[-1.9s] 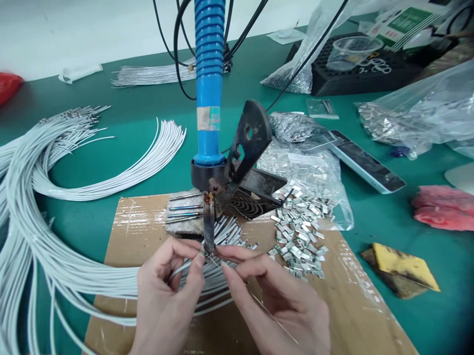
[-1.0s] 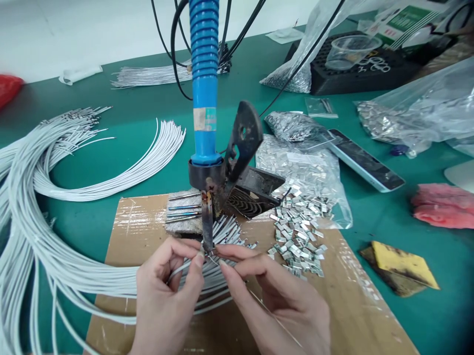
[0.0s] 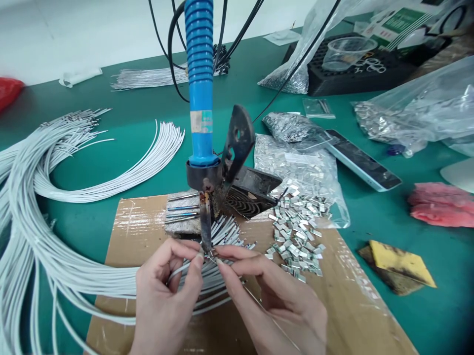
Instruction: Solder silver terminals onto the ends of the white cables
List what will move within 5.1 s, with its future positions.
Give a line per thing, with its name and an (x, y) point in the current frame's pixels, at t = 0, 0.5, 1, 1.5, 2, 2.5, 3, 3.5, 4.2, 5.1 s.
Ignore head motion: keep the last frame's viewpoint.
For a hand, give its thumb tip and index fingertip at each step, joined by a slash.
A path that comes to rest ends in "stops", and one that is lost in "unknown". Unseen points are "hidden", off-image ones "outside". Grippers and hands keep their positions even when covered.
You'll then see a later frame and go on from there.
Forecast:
right hand: (222, 264)/(224, 281) (223, 262)/(222, 280) (222, 264)/(222, 278) (222, 264)/(221, 279) (222, 262)/(222, 275) (221, 261)/(220, 275) (222, 261)/(219, 275) (221, 259)/(219, 273) (225, 258)/(224, 274) (234, 272)/(236, 295)

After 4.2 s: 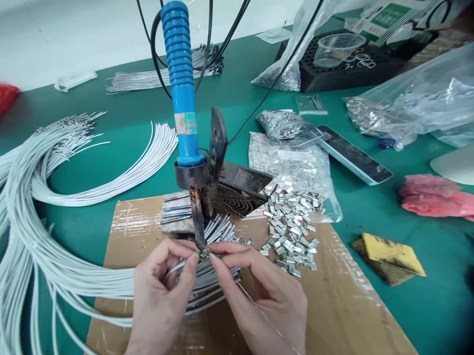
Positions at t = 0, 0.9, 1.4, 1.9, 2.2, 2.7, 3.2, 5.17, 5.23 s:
white cable with silver terminal: (176, 269) (176, 271) (177, 270) (177, 269) (178, 269) (177, 269) (177, 269) hidden (154, 279)
thin solder wire: (255, 304) (246, 302) (245, 300) (246, 302) (245, 302) (245, 301) (244, 302) outside outside
stained yellow sponge: (393, 254) (393, 254) (393, 254) (393, 254) (393, 254) (393, 254) (393, 254) (381, 248) (356, 240)
right hand: (219, 256)/(218, 271) (228, 269)/(230, 291) (225, 267)/(229, 289) (226, 268)/(229, 291) (225, 268)/(228, 291) (225, 266)/(228, 288) (226, 266)/(228, 292) (410, 254)/(436, 256) (398, 254)/(425, 254)

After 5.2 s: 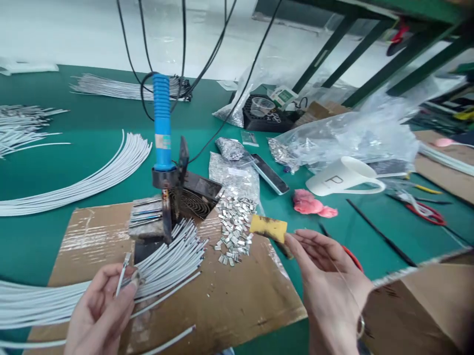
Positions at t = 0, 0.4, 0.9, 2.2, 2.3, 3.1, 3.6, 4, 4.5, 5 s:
white cable with silver terminal: (121, 279) (131, 269) (136, 275) (144, 281) (144, 280) (147, 276) (147, 274) (147, 270) stops
thin solder wire: (341, 276) (229, 270) (217, 278) (260, 269) (223, 286) (200, 286) (198, 284) (197, 282) stops
stained yellow sponge: (268, 228) (176, 247) (165, 259) (280, 235) stops
left hand: (143, 282)/(126, 272) (148, 259)/(144, 247) (157, 266)/(160, 259) (162, 262)/(157, 270) (164, 264)/(157, 273) (162, 259)/(162, 269) (161, 255)/(162, 268) (159, 253)/(162, 266) (160, 250)/(162, 262) (160, 250)/(163, 261)
right hand: (285, 233)/(297, 233) (194, 248)/(199, 242) (187, 257)/(189, 265) (254, 250)/(244, 241) (235, 253)/(228, 253) (187, 264)/(188, 282) (186, 261)/(186, 279) (184, 260)/(185, 275) stops

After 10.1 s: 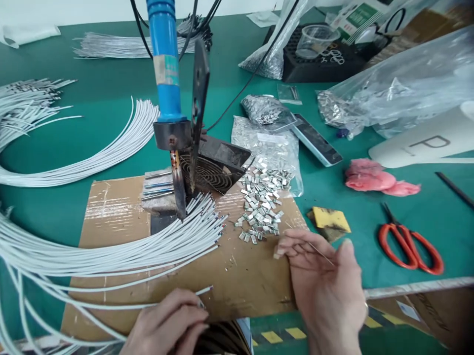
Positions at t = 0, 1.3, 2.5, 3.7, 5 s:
white cable with silver terminal: (199, 293) (175, 302) (175, 287) (166, 299) (168, 292)
thin solder wire: (323, 254) (230, 263) (237, 295) (230, 288) hidden
left hand: (192, 312)/(203, 304) (197, 285)/(192, 310) (192, 276)/(184, 297) (193, 287)/(179, 310) (203, 279)/(187, 286)
right hand: (344, 235)/(291, 234) (216, 256)/(224, 298) (198, 276)/(187, 281) (194, 291)/(192, 306) (196, 270)/(196, 293)

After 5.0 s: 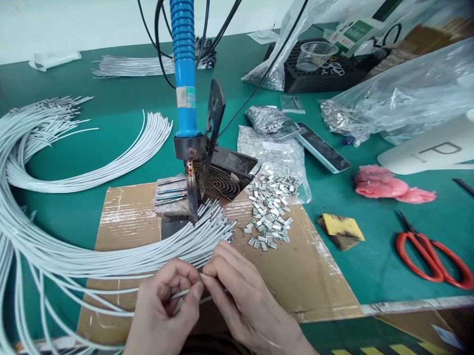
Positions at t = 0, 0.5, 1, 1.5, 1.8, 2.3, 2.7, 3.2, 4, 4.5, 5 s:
white cable with silver terminal: (181, 294) (175, 283) (178, 287) (174, 284) (179, 286) (176, 284) stops
thin solder wire: hidden hidden hidden (245, 291) (247, 300) (236, 301) (232, 281) (255, 273) (247, 298) stops
left hand: (216, 282)/(199, 289) (197, 271)/(189, 279) (204, 276)/(197, 283) (197, 268)/(191, 276) (191, 270)/(193, 275) (192, 264)/(189, 274) (209, 269)/(194, 280) (206, 270)/(191, 281) (208, 266)/(190, 279) (207, 266)/(190, 281) (202, 262)/(191, 281)
right hand: (208, 273)/(209, 296) (233, 244)/(240, 280) (210, 252)/(223, 291) (207, 269)/(194, 266) (203, 269)/(194, 278) (197, 269)/(189, 279) (210, 274)/(189, 274) (228, 258)/(222, 259) (208, 275)/(200, 276) stops

